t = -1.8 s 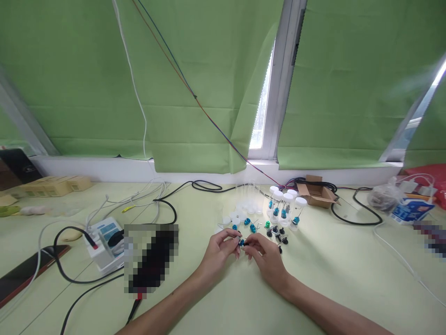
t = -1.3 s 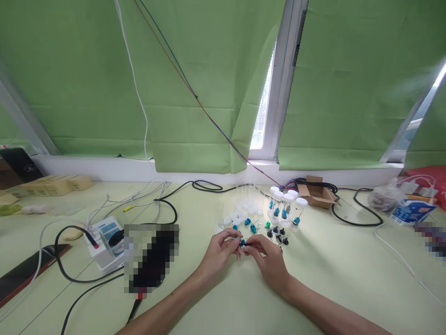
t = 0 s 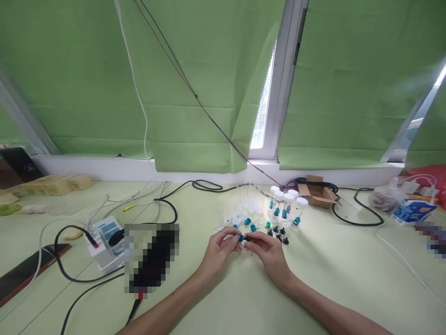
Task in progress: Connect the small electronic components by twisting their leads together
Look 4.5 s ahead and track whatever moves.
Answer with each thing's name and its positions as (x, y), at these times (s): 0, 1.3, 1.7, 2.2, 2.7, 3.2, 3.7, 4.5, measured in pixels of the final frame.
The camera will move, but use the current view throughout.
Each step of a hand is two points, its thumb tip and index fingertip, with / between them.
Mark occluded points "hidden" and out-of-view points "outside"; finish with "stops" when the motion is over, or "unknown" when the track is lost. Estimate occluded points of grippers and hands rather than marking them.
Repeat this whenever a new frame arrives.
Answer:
small teal electronic components with wire leads: (242, 238) (242, 241) (243, 248) (243, 245) (242, 242) stops
left hand: (240, 237)/(242, 236) (240, 234)/(240, 244) (242, 236)/(241, 247) (242, 236)/(242, 245) (240, 236)/(240, 239) stops
right hand: (247, 244)/(247, 238) (250, 239)/(248, 240) (249, 240)/(245, 242) (251, 238)/(247, 237) stops

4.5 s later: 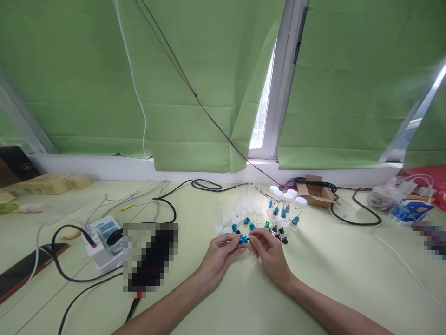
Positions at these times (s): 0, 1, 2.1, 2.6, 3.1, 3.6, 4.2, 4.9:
right hand: (252, 237)/(250, 239) (251, 237)/(252, 244) (251, 238)/(248, 234) (252, 235)/(254, 248) (253, 234)/(251, 241) (251, 237)/(248, 239) (251, 235)/(256, 251) (251, 235)/(257, 252)

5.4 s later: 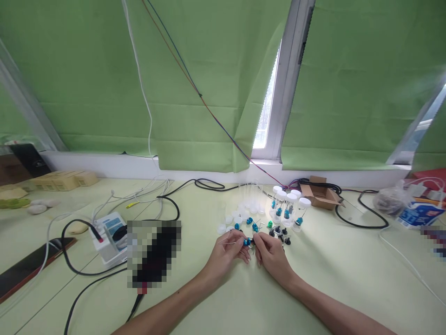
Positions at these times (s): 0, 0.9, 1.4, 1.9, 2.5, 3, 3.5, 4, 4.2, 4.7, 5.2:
right hand: (253, 234)/(259, 252) (254, 236)/(257, 252) (255, 235)/(256, 254) (254, 235)/(256, 254) (254, 236)/(253, 240) (253, 239)/(250, 240) (253, 239)/(252, 244) (255, 236)/(260, 252) (254, 236)/(256, 251) (254, 238)/(252, 238) (253, 240)/(251, 238)

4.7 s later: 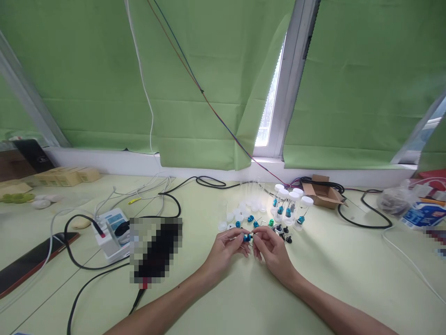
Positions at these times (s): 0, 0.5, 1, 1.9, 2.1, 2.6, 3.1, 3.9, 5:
left hand: (245, 235)/(251, 235) (244, 234)/(250, 235) (246, 236)/(252, 236) (245, 235)/(251, 235) (245, 234)/(251, 235) (246, 236)/(252, 235) (244, 234)/(250, 235) (248, 239)/(251, 240) (249, 240)/(251, 245)
right hand: (255, 236)/(253, 236) (254, 237)/(252, 236) (256, 234)/(252, 240) (255, 237)/(252, 236) (254, 238)/(252, 237) (255, 234)/(252, 239) (254, 237)/(252, 238) (257, 233)/(260, 256) (256, 234)/(263, 252)

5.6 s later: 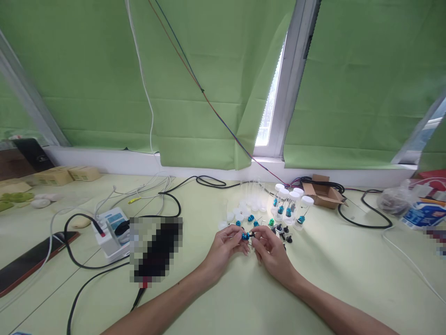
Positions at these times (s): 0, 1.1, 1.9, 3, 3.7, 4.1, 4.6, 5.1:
right hand: (254, 237)/(251, 234) (253, 237)/(251, 234) (256, 233)/(259, 254) (253, 236)/(252, 243) (254, 235)/(253, 245) (251, 239)/(249, 240) (252, 236)/(252, 248) (254, 234)/(255, 253)

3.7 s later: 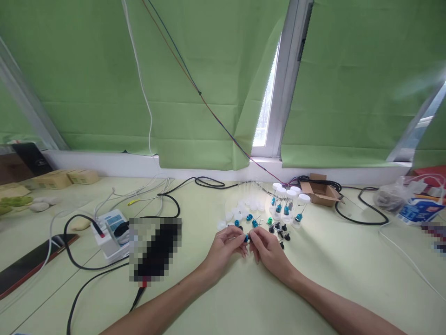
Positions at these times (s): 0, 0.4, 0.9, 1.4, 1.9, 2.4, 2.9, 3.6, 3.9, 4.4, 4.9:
left hand: (245, 235)/(245, 239) (244, 233)/(244, 238) (245, 234)/(244, 239) (246, 236)/(245, 238) (242, 231)/(243, 235) (225, 218)/(242, 231) (229, 224)/(241, 232) (235, 229)/(241, 233) (236, 229)/(242, 233) (236, 229)/(243, 236) (236, 229)/(239, 234)
right hand: (251, 233)/(251, 244) (249, 237)/(247, 238) (250, 235)/(250, 246) (252, 232)/(253, 251) (248, 237)/(247, 236) (250, 237)/(249, 235) (249, 238)/(249, 236) (249, 237)/(248, 237) (249, 236)/(248, 240) (250, 233)/(255, 251) (250, 234)/(249, 244)

